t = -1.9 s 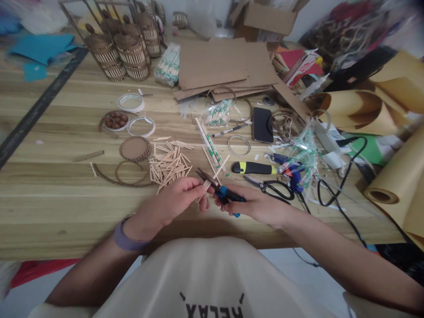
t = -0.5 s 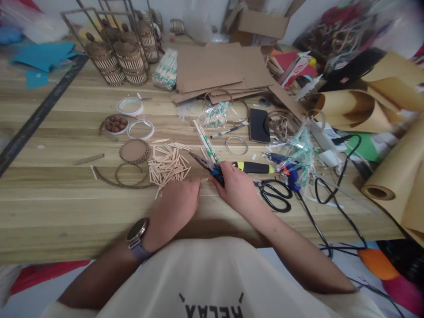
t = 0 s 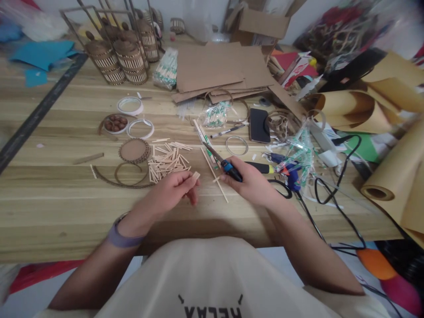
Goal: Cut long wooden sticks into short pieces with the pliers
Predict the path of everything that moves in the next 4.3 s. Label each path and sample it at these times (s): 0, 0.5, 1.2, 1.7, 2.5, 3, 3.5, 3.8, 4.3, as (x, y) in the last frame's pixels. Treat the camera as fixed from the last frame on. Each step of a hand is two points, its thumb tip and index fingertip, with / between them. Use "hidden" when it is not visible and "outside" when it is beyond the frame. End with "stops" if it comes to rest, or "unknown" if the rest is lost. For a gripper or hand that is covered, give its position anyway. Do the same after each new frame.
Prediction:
blue-handled pliers: (226, 166) (213, 175) (214, 176) (216, 177) (225, 195) stops
bunch of short wooden sticks: (195, 178) (205, 185) (202, 177) (204, 179) (205, 191) stops
long wooden stick: (217, 179) (210, 182) (207, 182) (209, 181) (213, 184) stops
left hand: (201, 176)/(198, 191) (216, 183)/(211, 193) (214, 177)/(212, 185) (217, 177)/(216, 188) (213, 190)/(214, 204) (214, 190)/(212, 204) (215, 190)/(212, 207) (212, 190)/(206, 211) (212, 187)/(208, 205)
right hand: (219, 176)/(224, 175) (213, 183)/(205, 173) (201, 194)/(206, 163) (201, 196)/(207, 165) (221, 208)/(212, 199) (221, 209)/(209, 199) (222, 211)/(212, 203) (224, 209)/(217, 204) (220, 214)/(213, 205)

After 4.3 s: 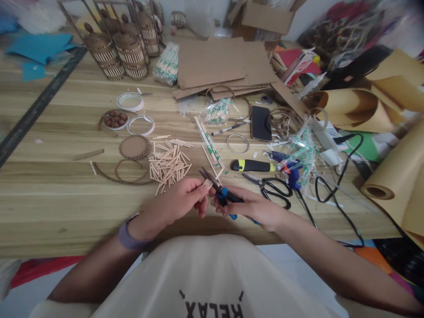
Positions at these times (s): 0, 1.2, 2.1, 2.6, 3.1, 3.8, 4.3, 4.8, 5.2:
blue-handled pliers: (223, 193) (216, 178) (222, 174) (213, 183) (220, 174) (218, 172) (216, 173) (222, 164) (221, 163)
bunch of short wooden sticks: (206, 185) hidden (198, 176) (202, 187) (203, 175) (170, 163) hidden hidden hidden
long wooden stick: (213, 169) (213, 169) (213, 169) (213, 169) (213, 169) (213, 169) (213, 169) (213, 161) (210, 156)
left hand: (213, 184)/(209, 202) (205, 185)/(203, 191) (204, 177)/(200, 192) (211, 182)/(210, 181) (214, 173)/(214, 181) (174, 163)/(176, 168) (174, 168)/(176, 156) (208, 185)/(210, 192) (215, 181)/(215, 195)
right hand: (221, 211)/(214, 202) (219, 184)/(214, 176) (215, 181)/(217, 180) (209, 191)/(207, 184) (204, 188)/(210, 169) (219, 178)/(220, 172) (222, 179)/(220, 173) (218, 175)/(217, 172) (210, 170)/(212, 164)

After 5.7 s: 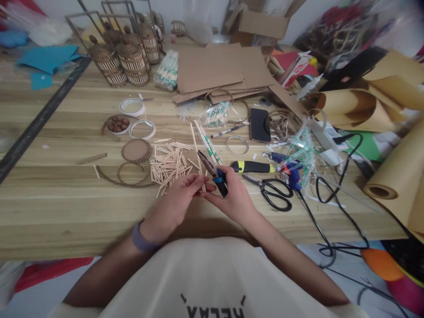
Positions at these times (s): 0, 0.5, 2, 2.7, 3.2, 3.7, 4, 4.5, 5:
blue-handled pliers: (217, 179) (235, 202) (223, 197) (222, 196) (222, 196) (236, 182) (218, 181) (208, 174) (221, 176)
long wooden stick: (197, 157) (204, 159) (220, 170) (218, 169) (221, 170) (208, 158) (233, 165) (227, 169) (227, 162)
bunch of short wooden sticks: (202, 184) (198, 184) (208, 194) (206, 191) (207, 192) (194, 182) (195, 181) (196, 178) (197, 176)
left hand: (210, 175)/(210, 186) (204, 183)/(204, 198) (214, 194)/(209, 217) (214, 190)/(208, 214) (213, 192)/(206, 214) (198, 184)/(192, 202) (199, 190)/(200, 201) (193, 185)/(193, 192) (207, 175)/(203, 186)
right hand: (201, 193)/(211, 172) (232, 217)/(229, 212) (223, 210)/(215, 206) (222, 213)/(212, 204) (220, 210)/(216, 206) (229, 190)/(227, 187) (217, 186)/(212, 176) (209, 178)/(212, 175) (213, 180)/(212, 172)

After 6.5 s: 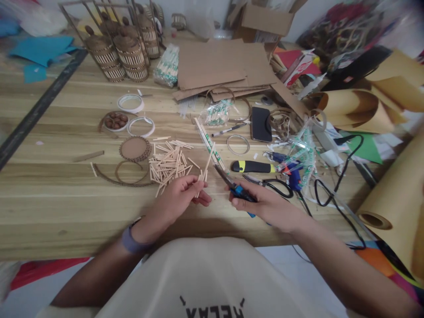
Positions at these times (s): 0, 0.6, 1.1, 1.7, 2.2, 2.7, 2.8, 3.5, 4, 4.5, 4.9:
blue-handled pliers: (237, 192) (224, 197) (224, 197) (224, 198) (224, 199) (223, 197) (225, 197) (216, 175) (227, 174) (214, 184) (211, 187)
long wooden stick: (207, 166) (220, 177) (221, 177) (221, 179) (221, 179) (221, 176) (214, 164) (211, 180) (209, 184) (207, 190) (208, 184)
bunch of short wooden sticks: (199, 183) (208, 193) (208, 193) (207, 195) (207, 192) (206, 190) (199, 182) (197, 183) (196, 183) (202, 190) (201, 195)
left hand: (207, 179)/(207, 189) (215, 191)/(216, 204) (217, 192)/(215, 206) (214, 194)/(213, 207) (214, 191)/(214, 207) (211, 188)/(206, 206) (204, 181)/(200, 198) (199, 187)/(196, 192) (202, 181)/(196, 195) (214, 184)/(209, 196) (213, 190)/(209, 199)
right hand: (228, 199)/(225, 194) (219, 207)/(213, 205) (222, 212)/(216, 207) (220, 209)/(214, 208) (220, 214)/(214, 206) (216, 208)/(214, 205) (219, 206)/(219, 204) (213, 180)/(213, 175) (215, 183)/(219, 182) (215, 191)/(207, 177) (210, 193)/(198, 173)

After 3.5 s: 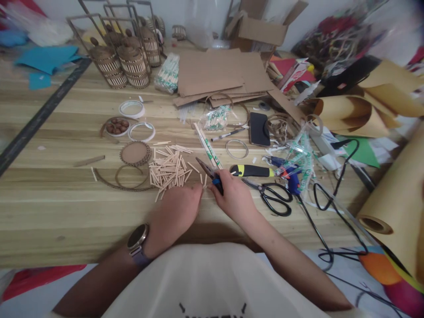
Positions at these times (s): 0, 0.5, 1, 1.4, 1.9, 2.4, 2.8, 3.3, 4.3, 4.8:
blue-handled pliers: (215, 179) (226, 178) (214, 188) (210, 192) (210, 184) (224, 180) (227, 172) (216, 186) (230, 203) hidden
long wooden stick: (211, 185) (209, 189) (207, 194) (207, 189) (208, 182) (208, 176) (215, 179) (215, 181) (215, 187) (217, 187)
bunch of short wooden sticks: (197, 187) (195, 187) (202, 195) (200, 200) (201, 195) (202, 190) (209, 194) (206, 190) (207, 197) (208, 197)
left hand: (199, 191)/(196, 197) (201, 186)/(195, 200) (213, 188)/(209, 200) (212, 194)/(209, 204) (214, 185)/(213, 191) (215, 185)/(214, 196) (221, 188)/(218, 203) (217, 180)/(213, 191) (218, 192)/(215, 205) (220, 195)/(215, 208)
right hand: (212, 185)/(213, 179) (214, 188)/(219, 186) (215, 195)/(206, 181) (210, 197)/(198, 177) (198, 198)/(202, 170) (211, 187)/(213, 170) (215, 178)/(215, 162) (202, 198)/(207, 168) (224, 217)/(221, 212) unknown

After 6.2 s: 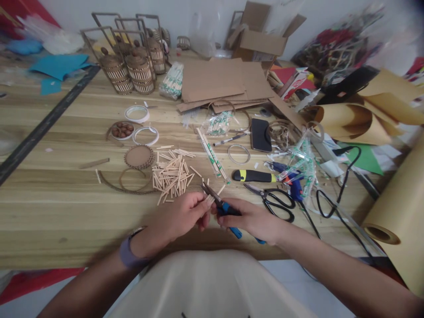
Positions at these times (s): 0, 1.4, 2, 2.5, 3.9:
blue-handled pliers: (225, 208) (217, 187) (217, 196) (222, 190) (223, 163)
long wooden stick: (219, 193) (208, 191) hidden hidden hidden
left hand: (214, 198)/(208, 218) (198, 195)/(200, 200) (214, 191)/(210, 203) (216, 191)/(213, 202) (173, 169)/(175, 160)
right hand: (221, 222)/(217, 218) (216, 192)/(216, 191) (217, 201)/(217, 203) (210, 197)/(211, 185) (226, 171)/(226, 168)

